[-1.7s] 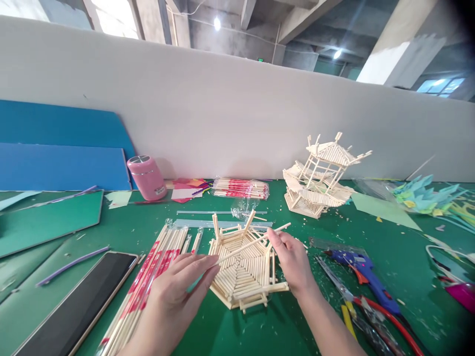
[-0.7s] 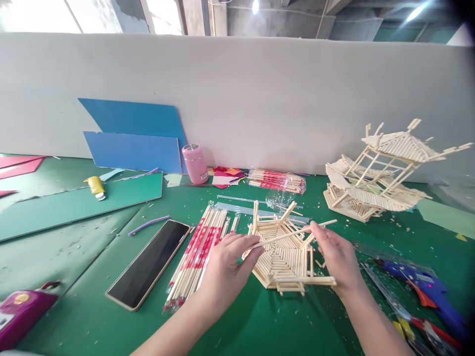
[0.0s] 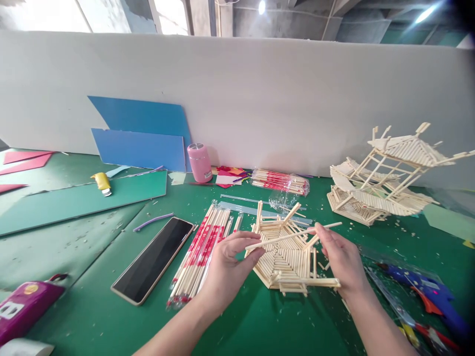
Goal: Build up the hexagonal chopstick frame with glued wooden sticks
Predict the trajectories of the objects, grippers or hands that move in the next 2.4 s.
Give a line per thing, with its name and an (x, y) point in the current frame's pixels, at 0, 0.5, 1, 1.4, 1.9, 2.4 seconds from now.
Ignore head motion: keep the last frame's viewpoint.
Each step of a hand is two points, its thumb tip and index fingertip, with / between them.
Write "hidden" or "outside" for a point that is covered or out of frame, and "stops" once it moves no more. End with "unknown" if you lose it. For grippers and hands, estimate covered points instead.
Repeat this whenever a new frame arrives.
right hand: (316, 227)/(311, 240) (318, 225)/(310, 236) (317, 226)/(317, 245) (335, 240)/(329, 233) (436, 279)/(434, 270) (306, 247)/(288, 235)

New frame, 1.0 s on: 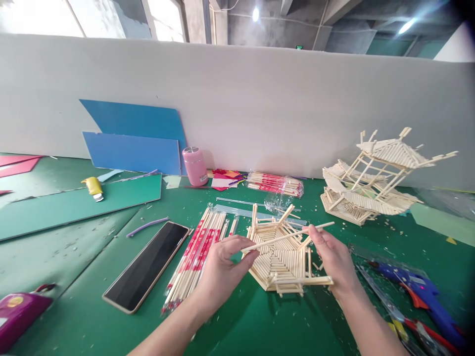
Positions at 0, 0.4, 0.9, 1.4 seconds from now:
right hand: (310, 227)/(311, 246) (328, 240)/(322, 234) (420, 275)/(419, 267) (299, 248)/(282, 237)

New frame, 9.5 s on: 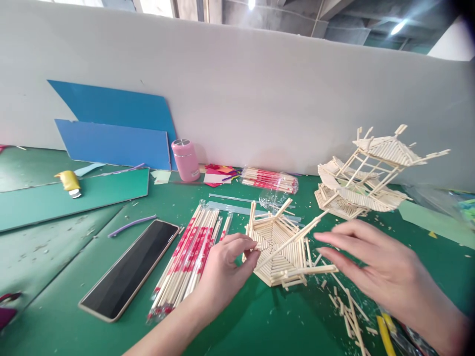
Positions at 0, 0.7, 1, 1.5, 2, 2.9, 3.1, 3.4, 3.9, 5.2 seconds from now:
long wooden chopstick: (294, 237) (287, 239) (286, 235) (286, 232) (291, 229) (289, 227) (288, 227) (287, 226) (292, 225) (290, 232)
left hand: (256, 251)/(261, 256) (260, 250)/(265, 252) (262, 249)/(267, 253) (264, 247)/(270, 253) (265, 246)/(267, 250) (262, 245)/(267, 248) (264, 243)/(267, 245) (263, 242)/(266, 245) (262, 243)/(268, 246) (264, 252)/(267, 264)
right hand: (330, 254)/(315, 244) (297, 236)/(291, 239) (296, 232)/(289, 234) (295, 230)/(289, 234) (336, 231)/(337, 228) (278, 232)/(272, 236) (278, 233)/(269, 234) (286, 234)/(274, 221) (270, 316)/(256, 290) (254, 306)/(251, 281)

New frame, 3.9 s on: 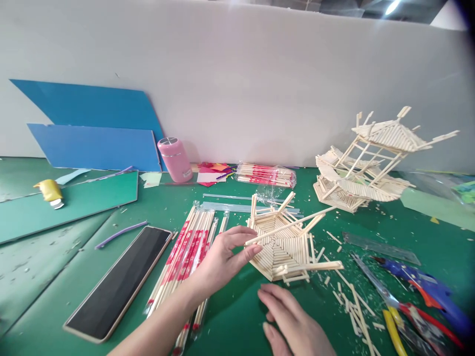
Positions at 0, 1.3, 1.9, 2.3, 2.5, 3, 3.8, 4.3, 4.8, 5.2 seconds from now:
left hand: (260, 247)/(267, 248) (263, 256)/(267, 269) (263, 256)/(267, 265) (262, 256)/(264, 268) (263, 257)/(266, 266) (262, 256)/(264, 266) (261, 253)/(259, 268) (261, 252)/(259, 268) (260, 253)/(261, 265) (261, 252)/(262, 265)
right hand: (273, 323)/(256, 296) (255, 311)/(251, 284) (255, 311)/(251, 288) unknown

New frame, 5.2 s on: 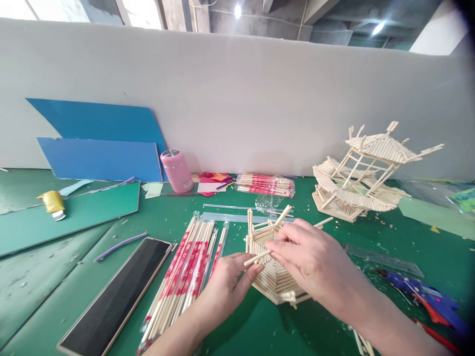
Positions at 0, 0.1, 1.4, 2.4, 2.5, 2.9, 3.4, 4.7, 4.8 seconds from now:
long wooden chopstick: (287, 242) (288, 242) (281, 245) (280, 245) (280, 244) (280, 243) (281, 245) (276, 243) (276, 243)
hexagonal chopstick frame: (276, 263) (276, 263) (274, 269) (273, 272) (273, 271) (273, 271) (271, 275) (273, 269) (273, 269)
left hand: (261, 265)/(262, 278) (261, 265)/(262, 278) (247, 262)/(251, 271) (244, 257)/(252, 253) (244, 256)/(252, 255) (243, 256)/(252, 254) (243, 258)/(252, 261) (241, 254)/(250, 258) (241, 255)/(249, 258)
right hand: (279, 249)/(271, 254) (284, 250)/(268, 244) (304, 262)/(295, 246) (301, 266)/(294, 255) (301, 266)/(294, 254) (310, 263)/(306, 246) (337, 240)/(321, 236) stops

